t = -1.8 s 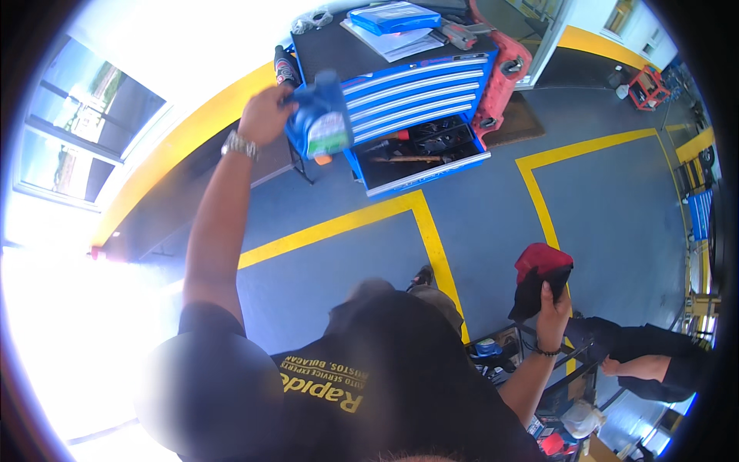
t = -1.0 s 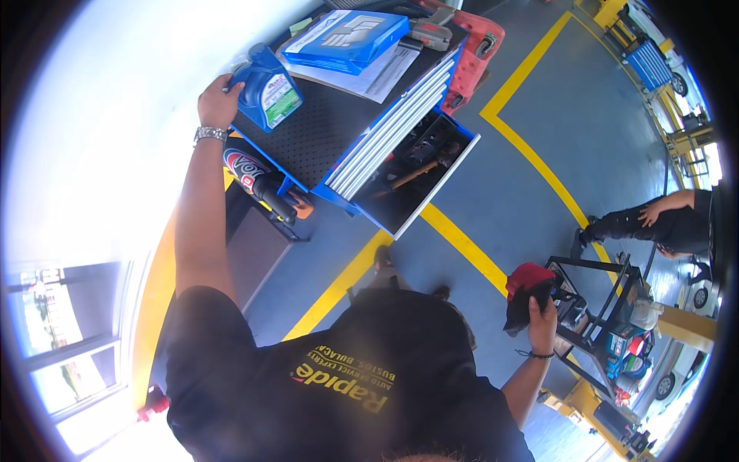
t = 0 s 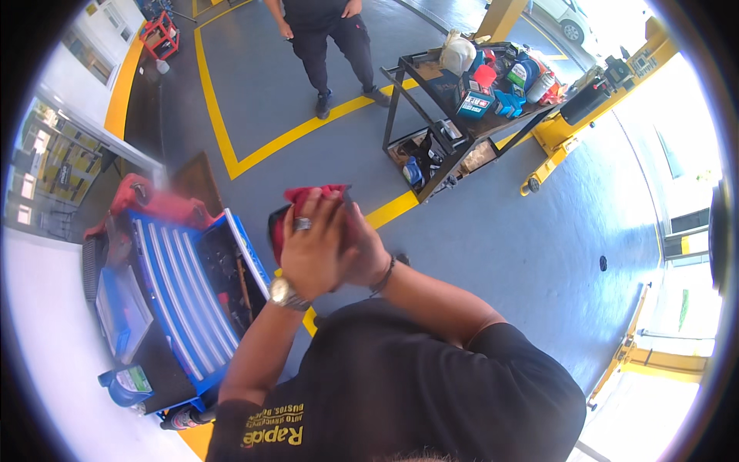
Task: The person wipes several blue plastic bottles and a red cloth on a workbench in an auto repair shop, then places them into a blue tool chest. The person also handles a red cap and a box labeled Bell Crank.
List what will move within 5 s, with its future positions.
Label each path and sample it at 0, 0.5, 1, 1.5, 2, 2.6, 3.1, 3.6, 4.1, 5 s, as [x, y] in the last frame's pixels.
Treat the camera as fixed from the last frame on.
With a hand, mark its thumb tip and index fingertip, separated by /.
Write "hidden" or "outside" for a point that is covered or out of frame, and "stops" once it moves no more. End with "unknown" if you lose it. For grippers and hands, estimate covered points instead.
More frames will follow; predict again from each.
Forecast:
red and black cloth: [309, 219] [343, 165] [350, 116] [449, 95] [422, 69] [410, 134] [398, 121] [420, 152] [430, 148] [455, 77]
teal fuel filter box: [476, 102] [476, 102] [476, 102] [468, 92] [470, 85] stops
black funnel: hidden hidden [468, 41] [468, 41] [468, 41] [468, 41] [468, 41] [463, 43] [476, 62] [476, 62]
left hand: [338, 241]/[328, 206] [326, 166]/[351, 162] [346, 110]/[354, 97] [458, 102]/[446, 91] [442, 92]/[457, 77] [394, 116]/[407, 121] [377, 106]/[391, 107] [398, 141]/[407, 138] [408, 146]/[415, 134] [449, 79]/[441, 73]
right hand: [357, 203]/[322, 206] [372, 166]/[350, 169] [423, 104]/[424, 85] [487, 89]/[491, 71] [485, 82]/[492, 76] [466, 65]/[470, 67] [481, 65]/[484, 69] [470, 57]/[470, 50] [489, 86]/[484, 78] [478, 85]/[453, 77]

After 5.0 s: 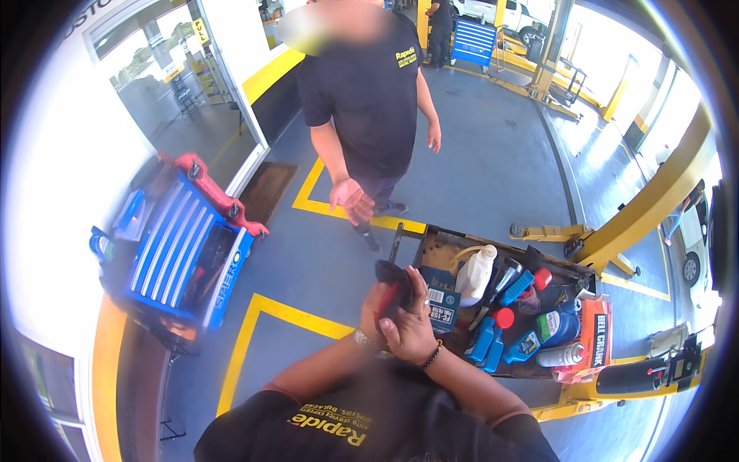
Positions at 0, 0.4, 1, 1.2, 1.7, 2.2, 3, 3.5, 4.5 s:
red and black cloth: [390, 293] [367, 294] [384, 292] [375, 290] [365, 327] [371, 353] [366, 294] [360, 299] [387, 316]
left hand: [388, 290]/[401, 276] [393, 298]/[392, 268] [407, 307]/[399, 286] [408, 302]/[400, 286] [396, 325]/[384, 322] [391, 345]/[388, 338] [396, 300]/[389, 281] [387, 309]/[385, 280] [404, 320]/[407, 290]
right hand: [378, 323]/[380, 293] [378, 320]/[375, 277] [361, 323]/[375, 276] [381, 337]/[387, 300] [537, 271]/[552, 289] [497, 376]/[497, 369] [434, 398]/[438, 402] [506, 349]/[531, 349] [497, 362]/[501, 354]

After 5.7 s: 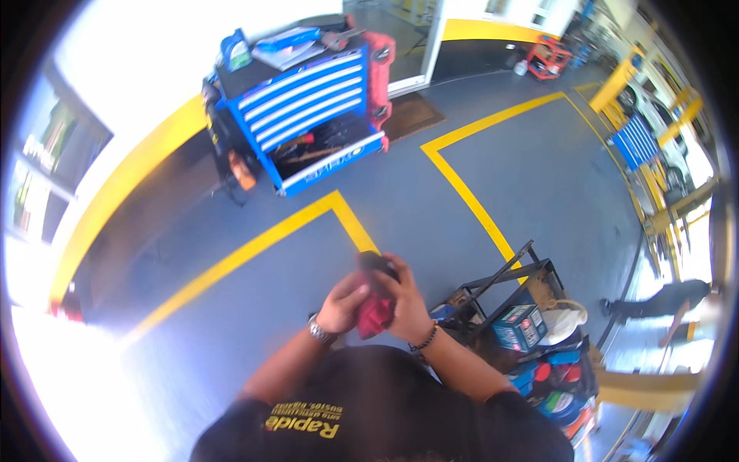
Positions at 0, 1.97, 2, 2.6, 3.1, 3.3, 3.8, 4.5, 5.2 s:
red and black cloth: [375, 298] [266, 139] [269, 137] [304, 113] [297, 131] [275, 154] [278, 158] [280, 152] [365, 131]
chrome socket: hidden hidden hidden [312, 88] [338, 98] [338, 93] hidden hidden hidden
blue drawer with socket set: [300, 81] [300, 81] [300, 81] [300, 81] [300, 81] [300, 81] [300, 81] [305, 96] [314, 65]
left hand: [360, 285]/[373, 272] [265, 133]/[276, 136] [269, 130]/[280, 135] [298, 99]/[317, 100] [294, 120]/[301, 123] [270, 144]/[275, 146] [268, 151]/[273, 153] [268, 148]/[277, 147] [361, 131]/[381, 122]
right hand: [367, 305]/[368, 269] [272, 130]/[273, 118] [274, 129]/[275, 115] [309, 96]/[315, 79] [335, 100]/[337, 98] [338, 94]/[339, 93] [340, 102]/[341, 99] [344, 90]/[347, 87] [374, 124]/[361, 121]

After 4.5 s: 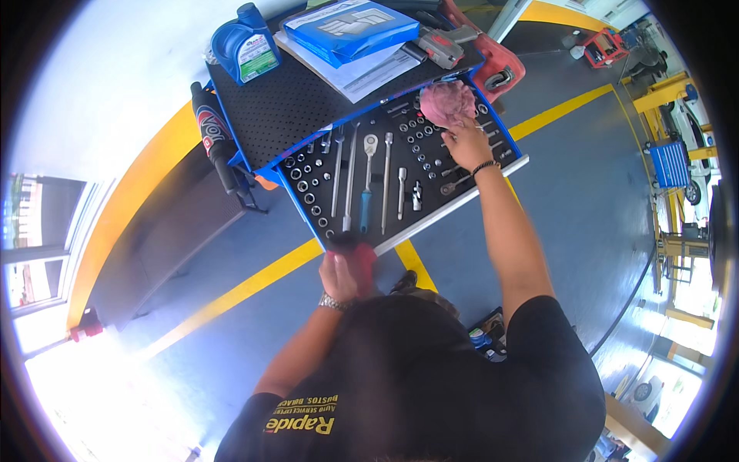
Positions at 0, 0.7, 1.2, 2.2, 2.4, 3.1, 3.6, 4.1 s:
red and black cloth: [356, 261] [498, 302] [552, 365] [514, 422] [507, 435] [504, 436] [507, 436] [500, 437]
small blue bottle: hidden hidden [549, 448] [536, 430] [534, 446] [530, 437] [529, 435] [526, 429]
small blue bottle: hidden hidden [544, 457] [532, 433] [532, 448] [519, 423] [514, 415] [514, 415]
blue drawer with socket set: [395, 167] [458, 188] hidden hidden hidden hidden hidden hidden
left hand: [337, 255]/[346, 244] [498, 317]/[520, 290] [566, 349]/[563, 363] [516, 421]/[517, 422] [511, 432]/[513, 433] [516, 436]/[538, 422] [518, 430]/[533, 422] [512, 431]/[531, 415]
right hand: [444, 137]/[447, 130] [512, 298]/[492, 268] [545, 373]/[559, 363] [525, 425]/[527, 435] [523, 437]/[527, 450] [501, 423]/[521, 432] [530, 444]/[535, 444] [519, 443]/[533, 435]

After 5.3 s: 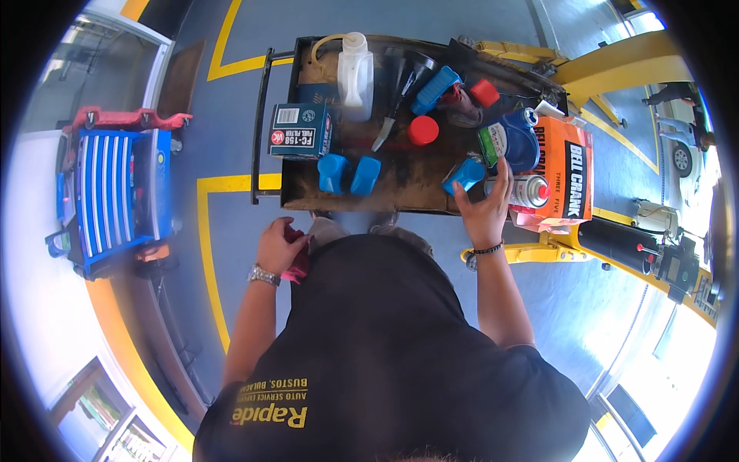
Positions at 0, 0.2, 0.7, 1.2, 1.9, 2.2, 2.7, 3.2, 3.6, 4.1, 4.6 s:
red and black cloth: [296, 259] [294, 251] [262, 240] [308, 231] [291, 230] [284, 230] [261, 189] [255, 203] [248, 258] [248, 251] [204, 208]
small blue bottle: [331, 172] [331, 172] [331, 172] [332, 172] [288, 178] [287, 180] [287, 181] stops
small blue bottle: [366, 176] [366, 176] [366, 176] [366, 176] [311, 185] stops
small blue bottle: [434, 90] [431, 90] [435, 92] [386, 188] [331, 183] [331, 180] [330, 176] stops
red spray can cap: [484, 92] [484, 92] [484, 92] [484, 92] [484, 92] [484, 92] [484, 92] [484, 92] [490, 96] [450, 129] [455, 123]
dirty reddish-grey rag: [461, 107] [461, 107] [461, 107] [461, 107] [461, 107] [461, 107] [461, 107] [461, 107] [461, 107] [461, 107] [472, 78]
left hand: [306, 236]/[290, 220] [299, 228]/[284, 213] [239, 210]/[254, 210] [328, 203]/[316, 166] [302, 203]/[280, 177] [300, 210]/[278, 177] [263, 165]/[268, 137] [254, 177]/[251, 165] [247, 232]/[246, 226] [250, 229]/[250, 222] [175, 203]/[202, 185]
right hand: [460, 176]/[492, 148] [446, 98]/[446, 74] [461, 94]/[456, 72] [405, 191]/[392, 158] [349, 180]/[332, 161] [337, 206]/[350, 159] [327, 186]/[346, 154] [422, 111]/[443, 105] [476, 84]/[505, 92] [442, 120]/[477, 120] [483, 88]/[490, 84]

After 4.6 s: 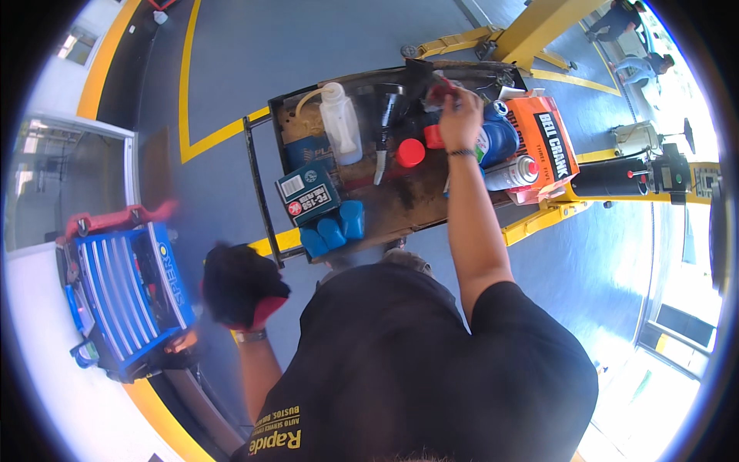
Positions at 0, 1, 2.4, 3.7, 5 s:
red and black cloth: [244, 285] [241, 238] [231, 273] [233, 240] [246, 236]
dirty reddish-grey rag: [441, 92] [404, 193] [427, 200] stops
uncapped blue oil jug: [494, 136] [494, 136] [486, 136] [460, 152] [587, 174]
left hand: [213, 288]/[234, 264] [212, 236]/[239, 204] [204, 275]/[219, 245] [196, 250]/[211, 218] [272, 231]/[254, 204]
right hand: [451, 96]/[455, 90] [404, 200]/[415, 181] [505, 133]/[514, 124] [534, 186]/[533, 158] [646, 261]/[678, 216]

